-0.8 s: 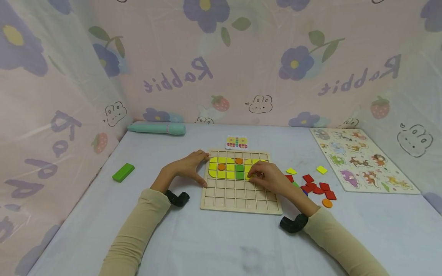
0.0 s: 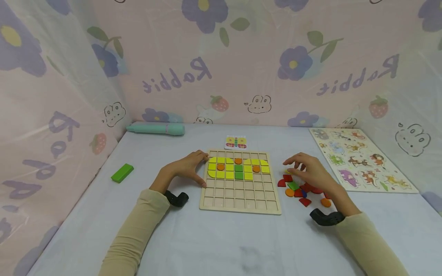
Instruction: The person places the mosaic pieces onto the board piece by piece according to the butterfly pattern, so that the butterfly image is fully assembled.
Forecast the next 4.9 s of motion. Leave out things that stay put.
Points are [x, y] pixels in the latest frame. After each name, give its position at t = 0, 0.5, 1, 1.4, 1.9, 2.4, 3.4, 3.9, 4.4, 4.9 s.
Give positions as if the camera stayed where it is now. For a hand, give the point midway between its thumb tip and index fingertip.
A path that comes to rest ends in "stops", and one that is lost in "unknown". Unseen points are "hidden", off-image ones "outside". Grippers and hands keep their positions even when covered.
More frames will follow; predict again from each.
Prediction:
yellow square tile: [320, 169] [320, 169] [320, 169] [320, 169] [283, 169] [258, 177] stops
yellow quarter-circle tile: [290, 171] [290, 171] [290, 171] [290, 171] [290, 171] [290, 171] [290, 171] [289, 168] [286, 167] [267, 176]
right hand: [290, 168] [317, 168] [321, 170] [321, 171] [286, 171] [260, 180] [294, 169] [291, 168] [286, 170] [268, 179]

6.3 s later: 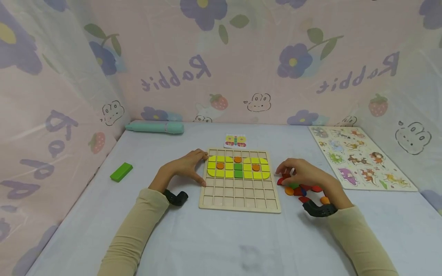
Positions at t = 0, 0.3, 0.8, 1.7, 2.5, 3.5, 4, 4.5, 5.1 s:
red quarter-circle tile: [280, 182] [280, 181] [256, 173] [208, 182] stops
red square tile: [286, 176] [286, 176] [286, 176] [286, 176] [286, 176] [286, 176] [285, 174] [258, 173] [220, 182]
right hand: [281, 180] [281, 184] [257, 176] [209, 183] [215, 183] [285, 176] [284, 176] [258, 175] [221, 185]

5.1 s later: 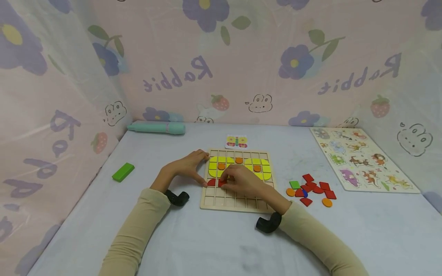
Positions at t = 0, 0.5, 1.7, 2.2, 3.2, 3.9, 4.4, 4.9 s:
red square tile: [308, 178] [308, 178] hidden [308, 177] [303, 172] [237, 184] [230, 183] [229, 182]
right hand: [223, 186] [221, 187] [293, 166] [308, 176] [303, 175] [239, 186] [231, 187] [232, 188]

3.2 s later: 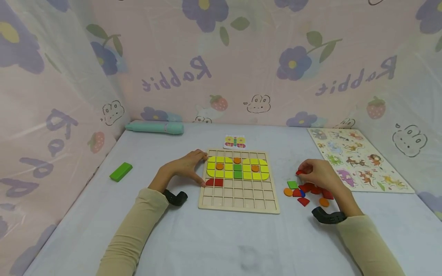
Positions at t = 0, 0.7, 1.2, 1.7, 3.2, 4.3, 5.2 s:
red square tile: [300, 172] [236, 184] [228, 183] stops
green square tile: [292, 184] [292, 184] [292, 184] [292, 184] [292, 184] [287, 177] [238, 184]
right hand: [301, 175] [237, 186] [229, 186] [230, 188] [293, 180] [288, 179] [239, 187]

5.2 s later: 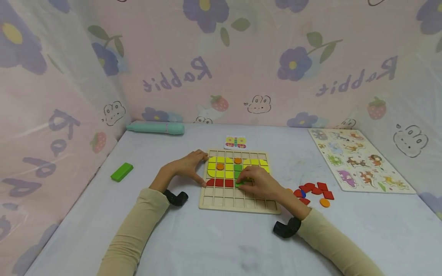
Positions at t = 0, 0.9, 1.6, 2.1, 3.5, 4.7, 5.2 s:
red square tile: [323, 186] [323, 186] hidden hidden [323, 185] [282, 178] [247, 183]
red quarter-circle tile: [305, 189] [305, 189] [305, 189] [303, 187] [298, 182] stops
right hand: [239, 188] [273, 180] [306, 186] [304, 189] [321, 188] [283, 182] [249, 186]

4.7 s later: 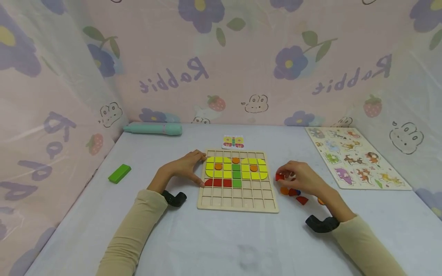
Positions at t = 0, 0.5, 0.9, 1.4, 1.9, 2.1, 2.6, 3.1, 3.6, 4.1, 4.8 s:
red square tile: [280, 177] [245, 183] stops
red square tile: [326, 193] [326, 193] [326, 193] [326, 193] [326, 193] [326, 193] [326, 192] [320, 181] [270, 182] [256, 184] [256, 183]
right hand: [281, 181] [247, 186] [248, 188] [260, 183] [304, 180] [312, 181] [328, 192] [322, 185] [274, 184] [259, 187] [260, 188]

